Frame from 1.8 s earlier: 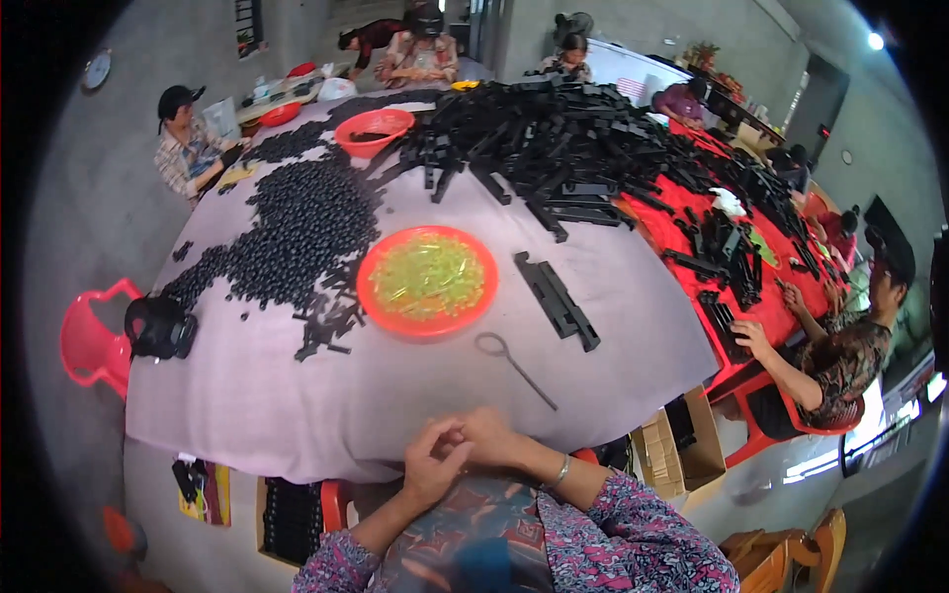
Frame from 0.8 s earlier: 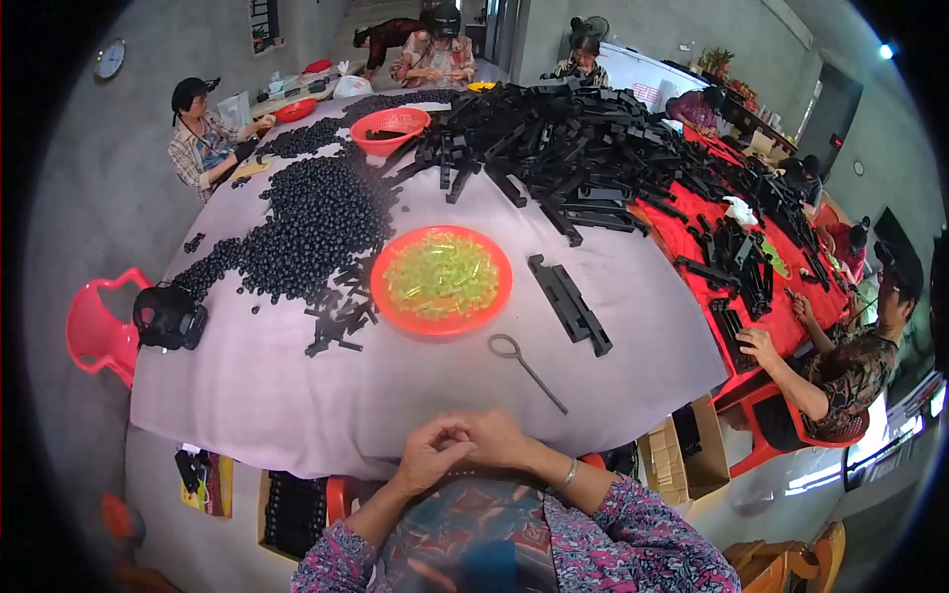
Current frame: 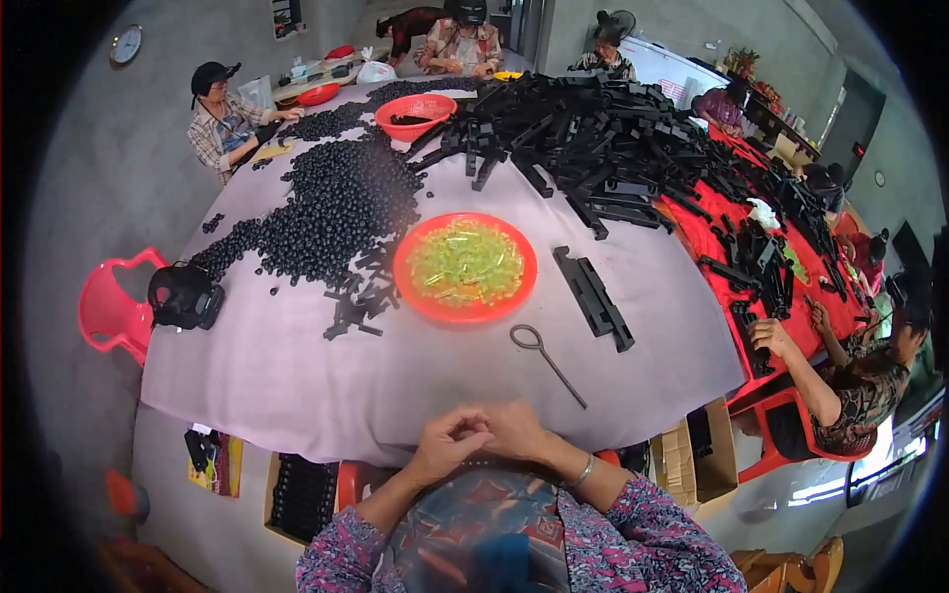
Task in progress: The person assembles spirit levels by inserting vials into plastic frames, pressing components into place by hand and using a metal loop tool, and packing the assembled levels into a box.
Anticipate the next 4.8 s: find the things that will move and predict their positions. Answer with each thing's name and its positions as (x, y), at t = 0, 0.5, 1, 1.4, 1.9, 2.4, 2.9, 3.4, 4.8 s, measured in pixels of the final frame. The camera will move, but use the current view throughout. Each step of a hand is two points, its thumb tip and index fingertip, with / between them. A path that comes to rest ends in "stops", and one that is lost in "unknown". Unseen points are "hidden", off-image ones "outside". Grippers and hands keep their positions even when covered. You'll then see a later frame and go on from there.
right hand: (461, 436)/(465, 418) (464, 438)/(465, 416) (463, 440)/(458, 415) (464, 438)/(460, 415) (464, 440)/(465, 419) (462, 443)/(463, 418) (461, 444)/(461, 419) (463, 442)/(463, 417) (517, 387)/(527, 376)

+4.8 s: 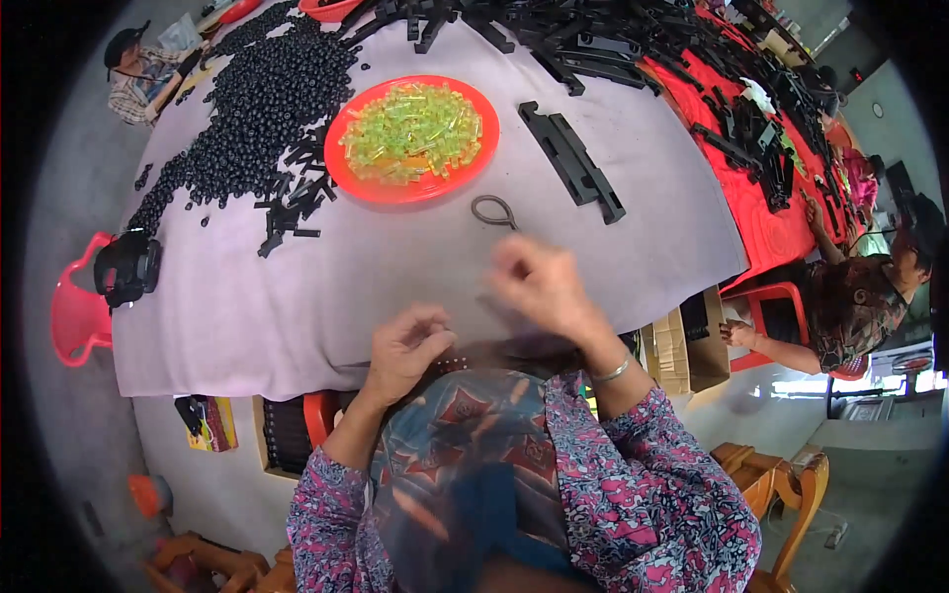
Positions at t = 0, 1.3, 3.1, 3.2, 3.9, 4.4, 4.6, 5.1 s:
black plastic level frame: (587, 168) (445, 244) (443, 279) (447, 280) (433, 306) stops
left hand: (448, 337)/(447, 318) (403, 307)/(349, 257) (422, 323)/(400, 298) (428, 326)/(405, 298) (430, 337)/(416, 301) (421, 330)/(414, 299) (422, 327)/(415, 295) (424, 326)/(414, 292)
right hand: (488, 277)/(500, 261) (517, 253)/(513, 245) (455, 307)/(449, 282) (448, 314)/(441, 294) (443, 327)/(440, 307) (429, 187)/(430, 177) (424, 165)/(420, 159) (430, 172)/(431, 161)

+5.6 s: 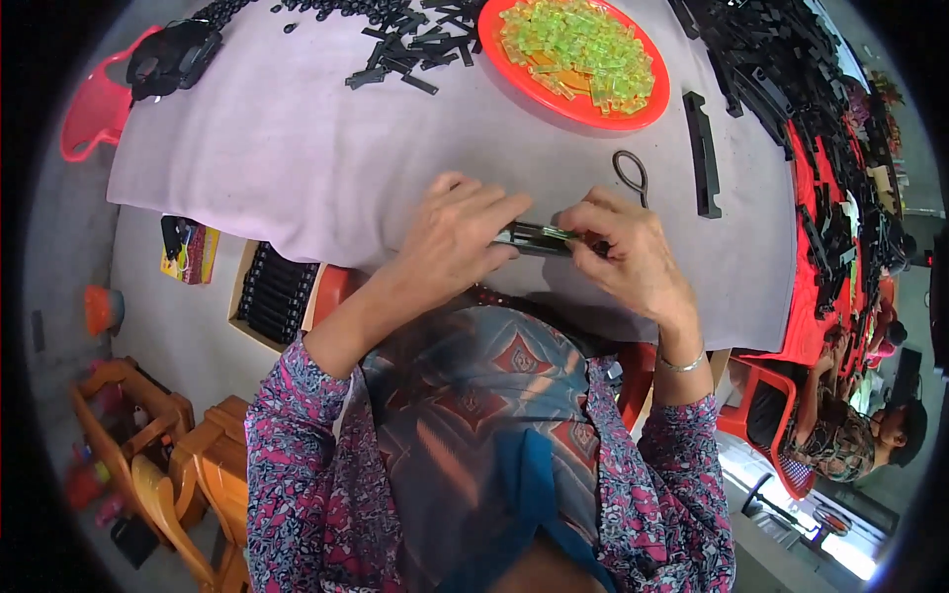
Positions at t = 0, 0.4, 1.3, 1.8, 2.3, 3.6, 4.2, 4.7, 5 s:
black plastic level frame: (522, 236) (523, 236) (532, 244) (535, 246) (541, 250) (539, 234) (529, 239) (532, 238) (540, 241)
metal loop tool: (642, 197) (642, 197) (642, 197) (642, 197) (642, 197) (642, 197) (642, 197) (642, 197) (653, 219)
left hand: (508, 250)/(523, 204) (512, 251)/(528, 204) (520, 258)/(535, 215) (516, 259)/(534, 223) (519, 260)/(536, 237) (516, 245)/(541, 211) (502, 249)/(521, 219) (506, 247)/(525, 212) (507, 253)/(521, 222)
right hand: (580, 246)/(571, 226) (564, 246)/(552, 225) (572, 266)/(578, 244) (562, 279)/(571, 246) (565, 273)/(567, 248) (557, 259)/(561, 234) (552, 266)/(554, 243) (539, 259)/(539, 241) (620, 224)/(630, 208)

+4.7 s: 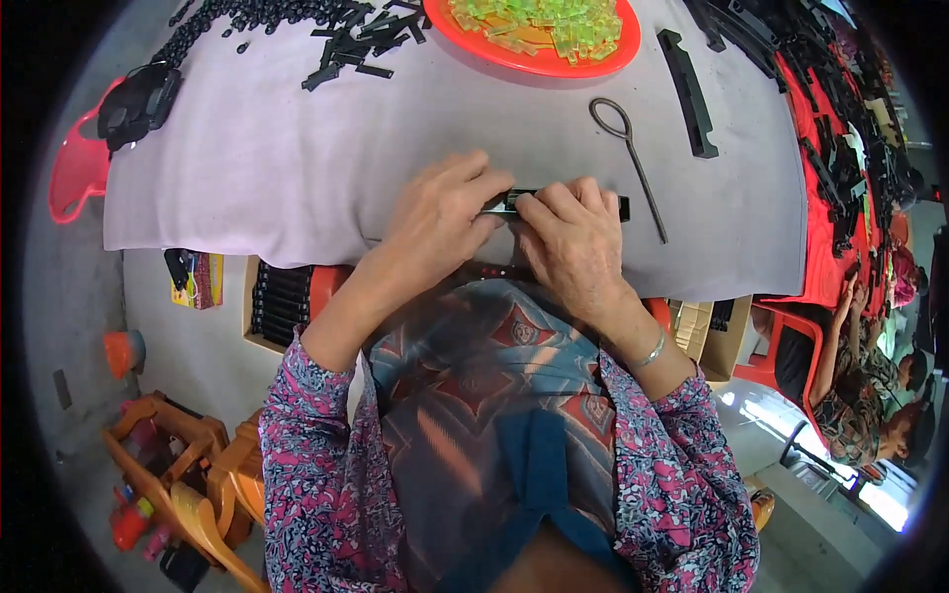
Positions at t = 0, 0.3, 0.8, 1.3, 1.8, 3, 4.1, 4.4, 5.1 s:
metal loop tool: (638, 165) (633, 164) (630, 155) (633, 158) (639, 185) (678, 189) (621, 189) (613, 201) (733, 158)
left hand: (489, 219)/(501, 180) (491, 224)/(499, 190) (494, 226)/(502, 190) (497, 226)/(502, 189) (498, 226)/(504, 188) (506, 224)/(510, 188) stops
right hand: (527, 225)/(522, 207) (606, 176)/(614, 158) (633, 160)/(635, 143) (635, 164)/(636, 147) (607, 146)/(621, 137) (746, 104)/(727, 117) (685, 90)/(661, 171) (650, 107)/(640, 186) (820, 106)/(766, 137)

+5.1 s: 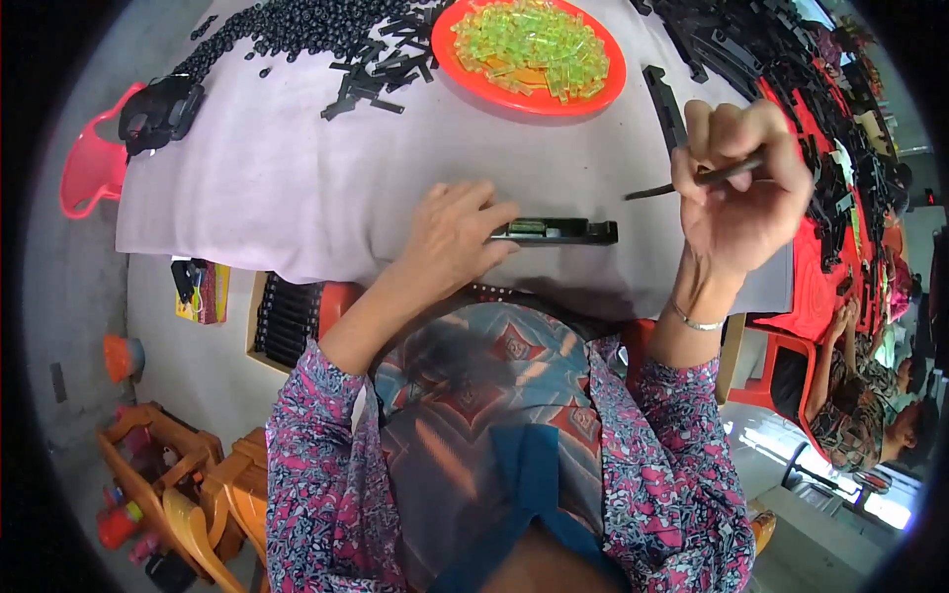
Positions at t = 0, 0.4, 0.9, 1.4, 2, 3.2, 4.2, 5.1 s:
black plastic level frame: (526, 231) (528, 235) (522, 235) (522, 235) (522, 235) (504, 240) (526, 239) (531, 235)
metal loop tool: (703, 178) (627, 177) (628, 181) (628, 180) (616, 180) stops
small black plastic strip: (387, 105) (387, 105) (387, 105) (403, 117) hidden (511, 213) (557, 235) (532, 225)
left hand: (510, 248)/(511, 212) (505, 251)/(508, 220) (425, 152)/(421, 124) (399, 130)/(405, 120) (390, 139)/(390, 135) (489, 220)/(498, 205) (507, 257)/(499, 227) (515, 241)/(509, 217)
right hand: (776, 120)/(728, 155) (579, 140)/(590, 158) (566, 150)/(577, 155) (558, 156)/(565, 151) (537, 168)/(551, 163) (505, 205)/(501, 219) (558, 233)/(563, 244) (559, 225)/(565, 235)

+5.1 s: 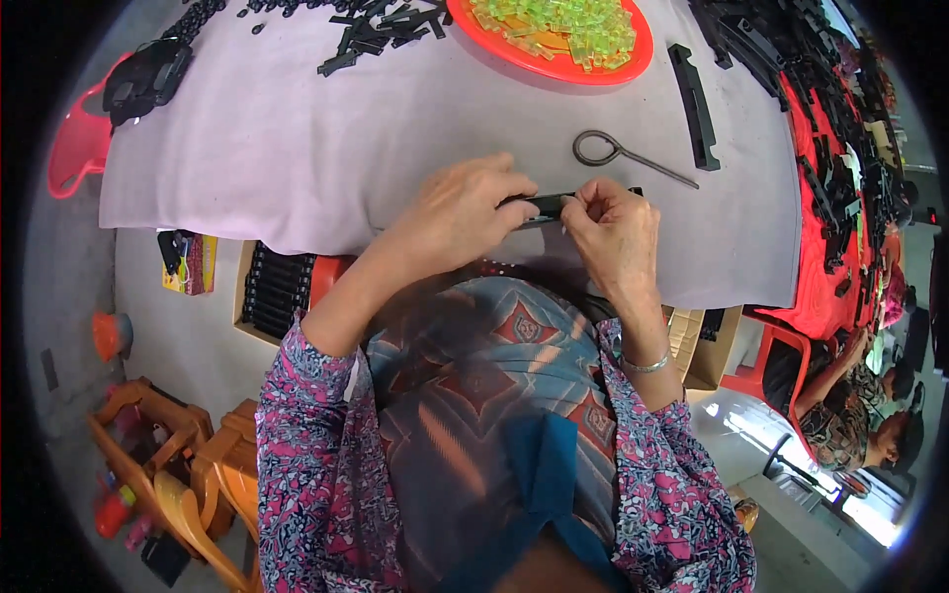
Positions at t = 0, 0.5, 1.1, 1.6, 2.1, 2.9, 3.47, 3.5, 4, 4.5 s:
small black plastic strip: (546, 200) (551, 199) (558, 194) (548, 192) (544, 201) hidden hidden hidden (556, 201) (567, 201)
left hand: (525, 216)/(519, 189) (535, 203)/(527, 188) (530, 199)/(523, 187) (531, 196)/(526, 184) (509, 217)/(517, 201) (500, 230)/(525, 212) (495, 228)/(522, 210) (496, 228)/(522, 210) (508, 233)/(531, 205) (530, 221)/(548, 207)
right hand: (572, 201)/(577, 211) (570, 199)/(578, 207) (552, 233)/(581, 193) (551, 228)/(547, 201) (554, 229)/(545, 208) (556, 229)/(546, 208) (552, 224)/(544, 204) (552, 224)/(544, 205) (607, 205)/(610, 191) (615, 140)/(624, 138)

